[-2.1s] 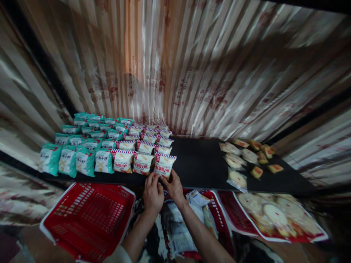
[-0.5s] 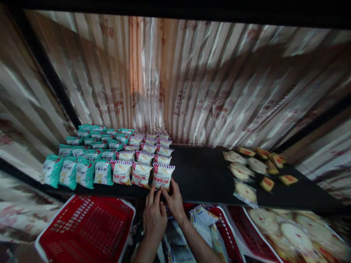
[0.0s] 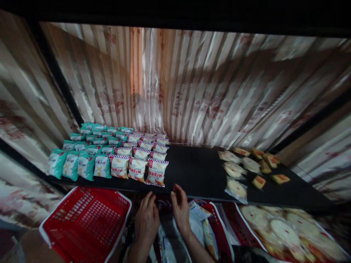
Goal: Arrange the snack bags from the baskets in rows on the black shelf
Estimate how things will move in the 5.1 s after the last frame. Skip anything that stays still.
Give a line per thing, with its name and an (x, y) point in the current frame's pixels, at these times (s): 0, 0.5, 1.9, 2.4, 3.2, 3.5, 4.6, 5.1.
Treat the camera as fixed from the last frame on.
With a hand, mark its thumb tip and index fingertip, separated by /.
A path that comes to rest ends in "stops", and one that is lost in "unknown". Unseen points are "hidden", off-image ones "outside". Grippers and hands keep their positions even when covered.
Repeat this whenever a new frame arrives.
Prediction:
left hand: (152, 206)/(155, 196) (161, 219)/(165, 212) (140, 186)/(135, 176) (139, 182)/(132, 172) (158, 181)/(151, 175) (157, 179)/(147, 173) (158, 176)/(151, 172) (158, 175)/(151, 172)
right hand: (173, 193)/(175, 186) (203, 228)/(200, 220) (162, 182)/(165, 174) (162, 178)/(163, 176) (163, 180)/(162, 177) (165, 170)/(163, 165) (166, 150)/(165, 150) (166, 150)/(165, 148)

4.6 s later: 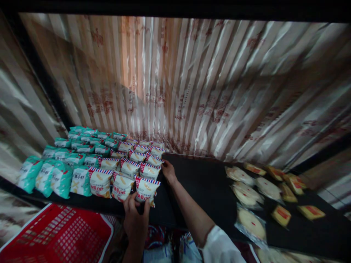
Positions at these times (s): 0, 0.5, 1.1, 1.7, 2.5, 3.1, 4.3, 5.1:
left hand: (145, 199)/(137, 193) (145, 199)/(137, 193) (144, 198)/(138, 192) (144, 198)/(138, 192) (144, 198)/(138, 193) (143, 204)/(143, 193) outside/(180, 253) outside
right hand: (161, 163)/(160, 162) (160, 162)/(160, 160) (162, 165)/(161, 163) (163, 164)/(162, 164) (159, 175)/(159, 171) (151, 195)/(153, 187) outside/(190, 262) outside

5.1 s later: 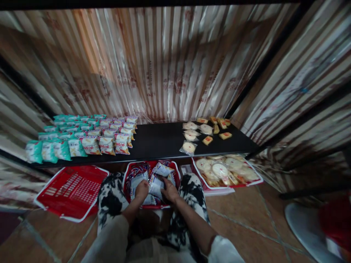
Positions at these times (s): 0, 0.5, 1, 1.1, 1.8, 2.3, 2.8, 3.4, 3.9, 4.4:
white snack bag with striped edges: (156, 187) (156, 189) (155, 181) (155, 180) (151, 173) (151, 156) (151, 133) (146, 121) (144, 121) (143, 121)
right hand: (163, 191)/(161, 178) (160, 196)/(161, 190) (156, 188)/(159, 183) (155, 187)/(158, 182) (158, 171)/(156, 170) (156, 157)/(155, 155) (153, 134)/(153, 133) (149, 125)/(150, 123) stops

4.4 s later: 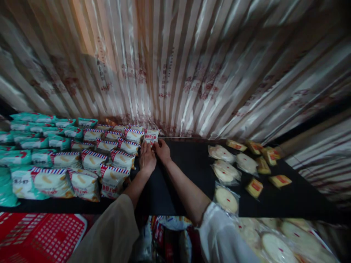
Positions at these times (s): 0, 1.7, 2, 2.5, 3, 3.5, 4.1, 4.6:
white snack bag with striped edges: (173, 222) (175, 223) (174, 228) (171, 253) outside outside (173, 237) (167, 198)
left hand: (152, 151)/(151, 143) (165, 223)/(167, 226) (162, 228)/(165, 236) outside unknown
right hand: (156, 142)/(157, 140) (181, 242)/(177, 228) (186, 252)/(179, 234) outside outside outside outside/(178, 250) (178, 212)/(170, 208)

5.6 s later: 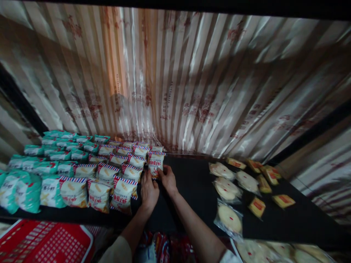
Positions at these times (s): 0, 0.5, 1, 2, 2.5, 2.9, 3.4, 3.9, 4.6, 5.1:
white snack bag with striped edges: outside outside outside outside (146, 249) (148, 259) outside outside outside outside
left hand: (153, 182)/(150, 170) (152, 182)/(151, 170) (150, 209)/(156, 200) outside/(141, 260) outside outside outside outside outside outside
right hand: (159, 169)/(161, 167) (157, 169)/(159, 167) (165, 195)/(162, 190) outside outside outside outside outside outside outside

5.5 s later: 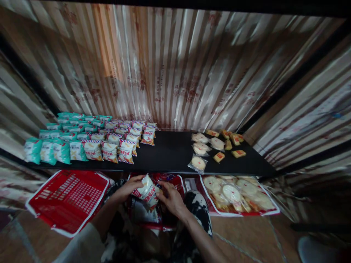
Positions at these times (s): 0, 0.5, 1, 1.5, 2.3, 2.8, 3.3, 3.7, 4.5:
white snack bag with striped edges: (148, 190) (149, 172) (154, 146) (148, 140) stops
white snack bag with striped edges: (147, 214) (147, 214) (147, 214) (147, 214) (147, 214) (147, 214) (149, 211) (149, 210) (152, 201)
left hand: (143, 186)/(149, 179) (146, 160)/(149, 157) (146, 159)/(146, 153) (146, 153)/(147, 148) (146, 153)/(147, 148) (143, 164)/(147, 161) (144, 209)/(147, 201) (144, 212)/(147, 202) (156, 189)/(153, 196)
right hand: (157, 193)/(157, 184) (153, 179)/(152, 176) (155, 148)/(156, 148) (150, 144)/(151, 144) (149, 143)/(151, 142) (154, 152)/(154, 150) (155, 204)/(152, 202) (153, 222)/(150, 206) (162, 206)/(158, 199)

